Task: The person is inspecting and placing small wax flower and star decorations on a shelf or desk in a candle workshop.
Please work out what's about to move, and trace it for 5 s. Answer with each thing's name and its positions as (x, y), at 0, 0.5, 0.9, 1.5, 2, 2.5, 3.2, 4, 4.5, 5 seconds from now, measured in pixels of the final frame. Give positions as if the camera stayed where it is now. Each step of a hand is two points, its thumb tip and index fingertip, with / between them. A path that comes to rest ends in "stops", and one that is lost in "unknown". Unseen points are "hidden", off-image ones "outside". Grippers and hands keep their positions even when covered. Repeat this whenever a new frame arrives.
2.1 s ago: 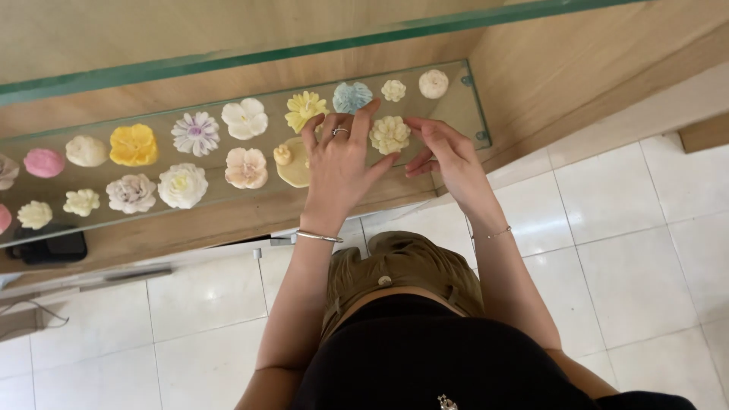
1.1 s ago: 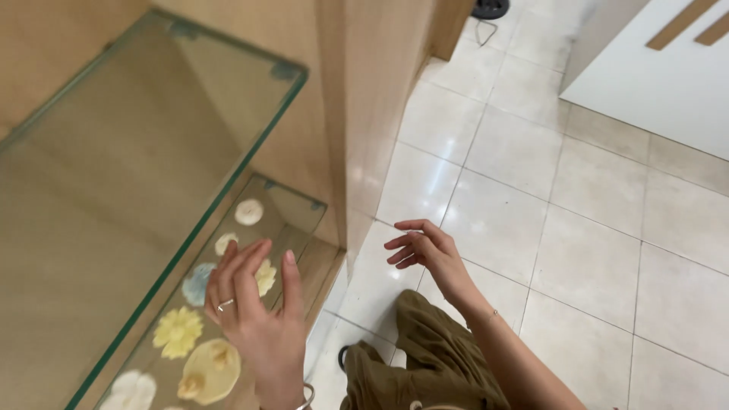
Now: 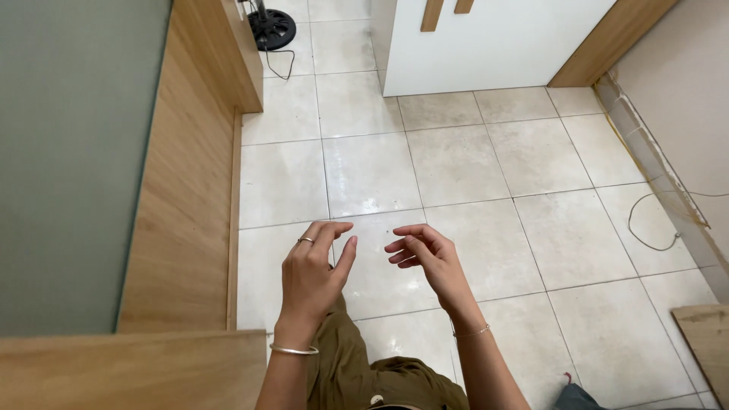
left hand: (353, 239)/(348, 229) (307, 73)/(306, 64) (303, 4)/(303, 4) outside outside outside outside outside outside outside
right hand: (411, 236)/(396, 233) (369, 75)/(363, 74) (358, 12)/(351, 15) outside outside outside outside outside outside outside

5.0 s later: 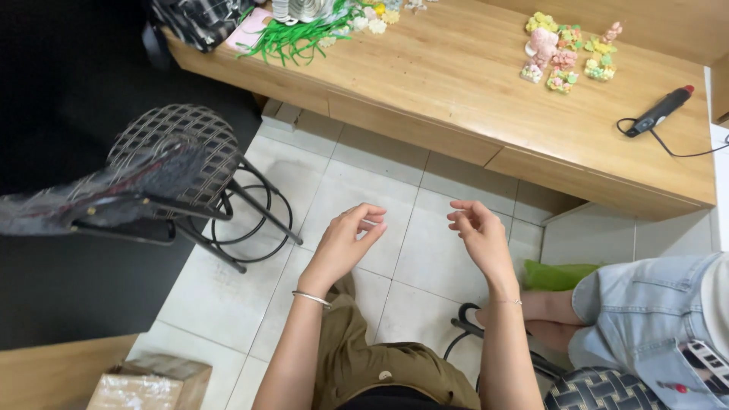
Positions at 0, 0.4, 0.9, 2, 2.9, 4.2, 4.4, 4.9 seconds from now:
cream-white wax daisy flower: (377, 25) (377, 25) (377, 25) (374, 34) outside outside outside outside
left hand: (383, 226)/(382, 214) (369, 101)/(365, 94) (381, 75)/(380, 74) (349, 42)/(343, 39) (423, 12)/outside outside outside outside
right hand: (461, 213)/(453, 204) (434, 127)/(431, 124) (422, 85)/(423, 82) (367, 51)/(388, 41) (423, 18)/(435, 4) outside outside outside

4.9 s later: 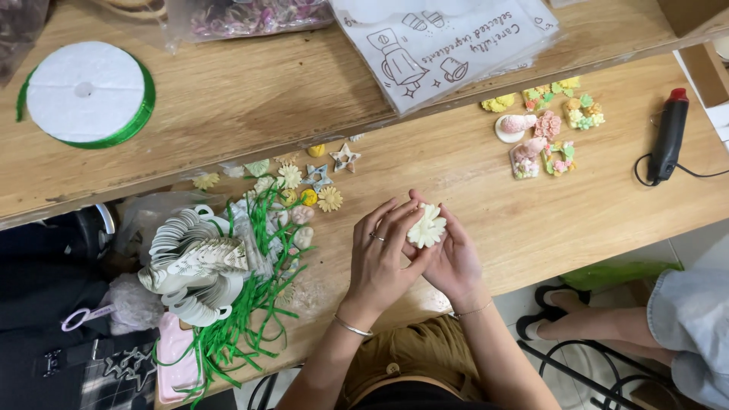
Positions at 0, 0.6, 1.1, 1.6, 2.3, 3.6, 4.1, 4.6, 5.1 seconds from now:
cream-white wax daisy flower: (426, 225) (470, 256) (539, 309) (548, 323) (548, 311) (526, 291) (546, 276) (539, 267) (525, 288)
left hand: (432, 248)/(419, 208) (442, 251)/(440, 238) (484, 285)/(484, 281) (487, 296)/(486, 295) (487, 285)/(485, 281) (470, 278)/(474, 271) (491, 247)/(491, 238) (482, 261)/(483, 203) (467, 248)/(457, 212)
right hand: (444, 208)/(413, 194) (460, 224)/(429, 204) (496, 264)/(469, 242) (493, 271)/(464, 248) (492, 259)/(461, 235) (478, 244)/(457, 242) (504, 231)/(480, 211) (524, 214)/(482, 188) (511, 228)/(477, 201)

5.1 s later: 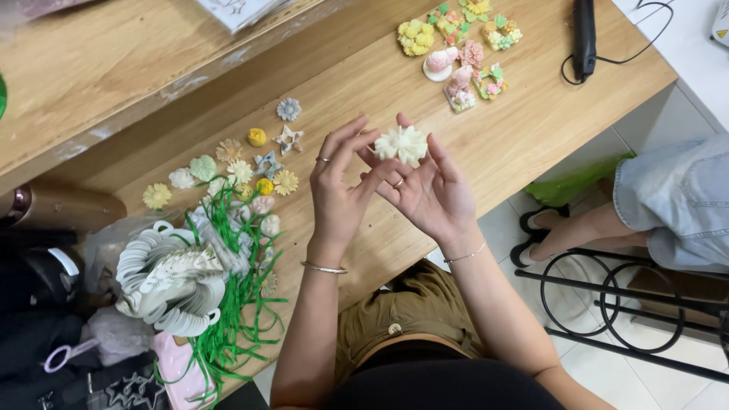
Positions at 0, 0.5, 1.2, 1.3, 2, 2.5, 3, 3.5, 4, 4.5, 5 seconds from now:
cream-white wax daisy flower: (401, 145) (375, 153) (385, 235) (387, 281) outside outside outside outside outside outside outside
left hand: (395, 163)/(376, 133) (348, 173)/(342, 149) (429, 242)/(356, 257) (434, 280)/(361, 309) outside outside outside outside outside outside outside
right hand: (433, 135)/(394, 119) (407, 140)/(377, 133) (413, 232)/(380, 207) (421, 272)/(384, 251) outside outside outside outside outside outside outside

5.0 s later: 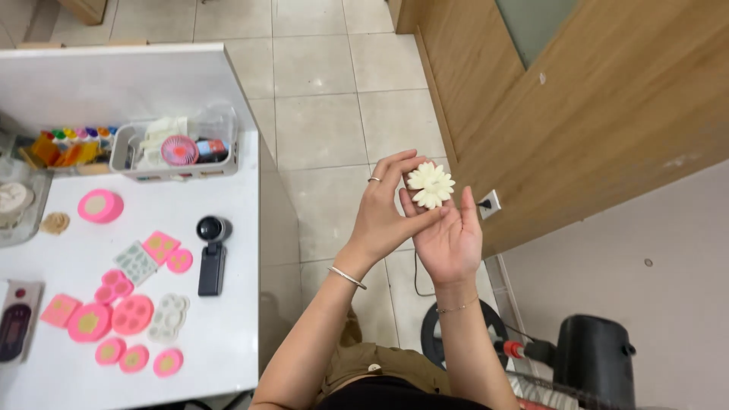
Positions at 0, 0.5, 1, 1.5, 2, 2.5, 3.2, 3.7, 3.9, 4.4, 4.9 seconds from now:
cream-white wax daisy flower: (431, 184) (379, 33) outside outside outside outside outside outside outside outside outside
left hand: (442, 211)/(424, 162) (389, 49)/(369, 7) outside outside outside outside outside outside outside outside outside
right hand: (471, 189)/(430, 165) (416, 37)/(380, 27) outside outside outside outside outside outside outside outside outside

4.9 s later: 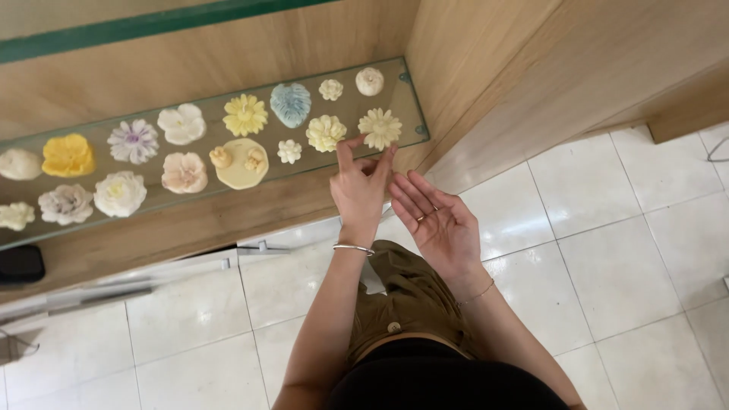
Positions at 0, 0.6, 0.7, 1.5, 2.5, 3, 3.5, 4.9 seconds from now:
left hand: (393, 149)/(364, 139) (534, 220)/(526, 190) (571, 236)/(570, 210) outside outside outside outside outside
right hand: (441, 189)/(409, 172) (568, 266)/(551, 234) (615, 291)/(601, 259) outside outside outside outside outside

